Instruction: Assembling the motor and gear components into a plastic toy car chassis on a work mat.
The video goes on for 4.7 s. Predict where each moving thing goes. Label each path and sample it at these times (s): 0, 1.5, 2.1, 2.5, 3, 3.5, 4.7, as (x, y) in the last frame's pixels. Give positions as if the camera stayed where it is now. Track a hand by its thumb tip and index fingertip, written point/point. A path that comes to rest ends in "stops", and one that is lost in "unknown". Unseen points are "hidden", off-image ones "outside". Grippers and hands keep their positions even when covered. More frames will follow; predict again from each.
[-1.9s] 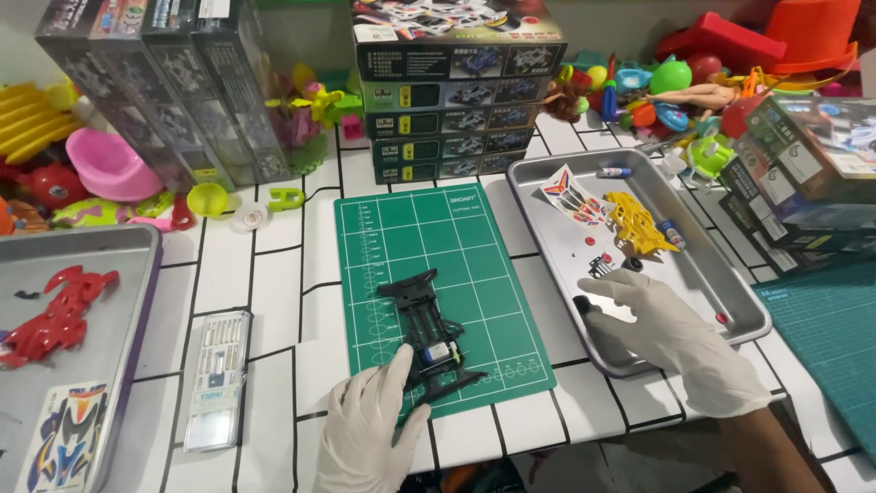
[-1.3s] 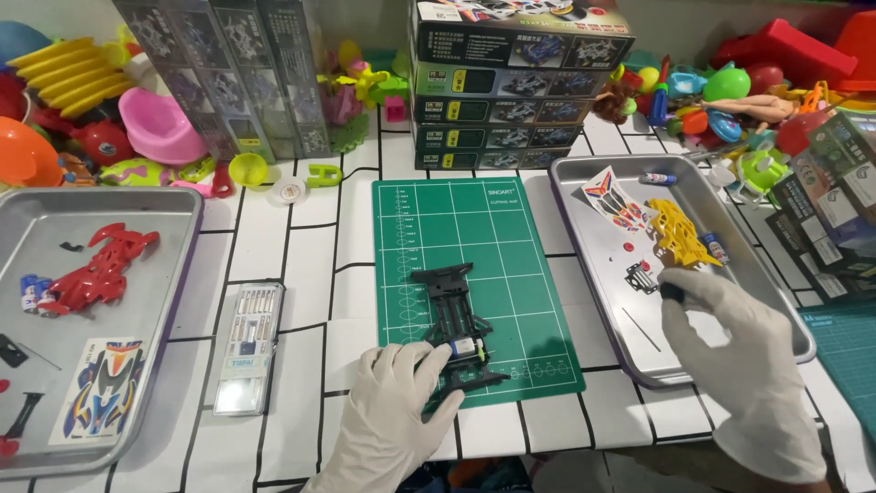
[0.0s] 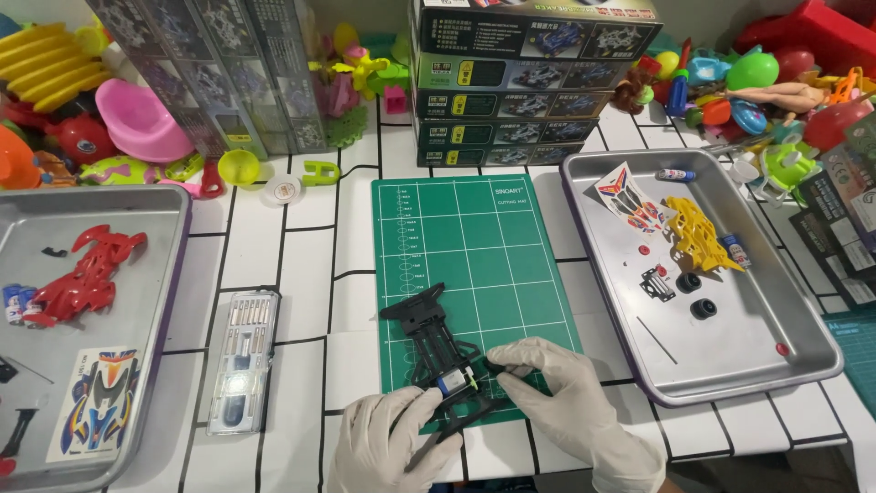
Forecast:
black toy car chassis with motor: (439, 359) (445, 363) (451, 377) stops
left hand: (454, 430)/(435, 394) (429, 412)/(432, 406) (479, 422)/(454, 407) (480, 424)/(454, 408) (478, 420)/(458, 405) stops
right hand: (500, 376)/(493, 363) (504, 373)/(494, 360) (483, 445)/(483, 342) (487, 436)/(484, 337) (487, 431)/(487, 336) (483, 429)/(487, 336) (477, 431)/(490, 340)

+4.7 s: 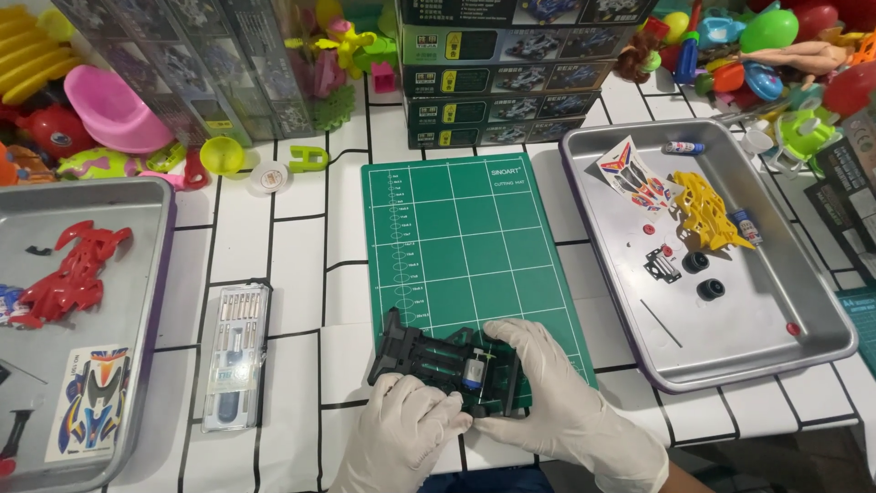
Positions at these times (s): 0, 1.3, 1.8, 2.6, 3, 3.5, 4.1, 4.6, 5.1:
black toy car chassis with motor: (446, 364) (448, 364) (448, 364) (449, 364) (449, 365) (456, 363) (491, 373) (493, 364) (497, 346)
black toy wheel: (485, 340) (483, 337) (481, 337) (480, 337) (479, 338) (466, 316) (469, 325) (465, 318) (467, 302)
left hand: (470, 410)/(457, 400) (406, 390)/(411, 366) (401, 382)/(408, 366) (415, 381)/(392, 339) (414, 387)/(390, 342) (450, 453)/(403, 390) (491, 449)/(460, 445) (478, 428)/(470, 436) (487, 411)/(481, 402)
right hand: (474, 423)/(485, 330) (483, 412)/(484, 330) (482, 412)/(485, 334) (480, 415)/(481, 323) (476, 428)/(483, 321) (528, 361)/(535, 306) (540, 365)/(529, 327) (538, 345)/(521, 308) (530, 299)/(551, 317)

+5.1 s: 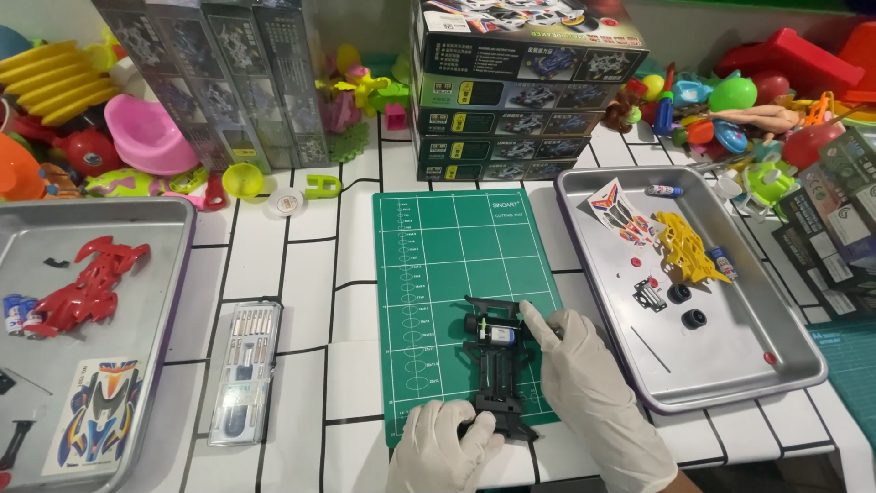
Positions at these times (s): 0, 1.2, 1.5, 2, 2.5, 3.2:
black toy car chassis with motor: (498, 366) (497, 289) (494, 333) (490, 304) (480, 325) (483, 343)
black toy wheel: (471, 323) (469, 258) (459, 303) (461, 274) (458, 285) (452, 306)
left hand: (488, 430)/(483, 419) (511, 355)/(485, 343) (520, 413)/(495, 392) (461, 366)/(477, 356) (441, 383)/(462, 341) (467, 410)/(460, 382)
right hand: (530, 321)/(549, 340) (604, 391)/(599, 330) (612, 402)/(598, 347) (600, 412)/(586, 355) (761, 380)/(753, 336) (687, 364)/(695, 379)

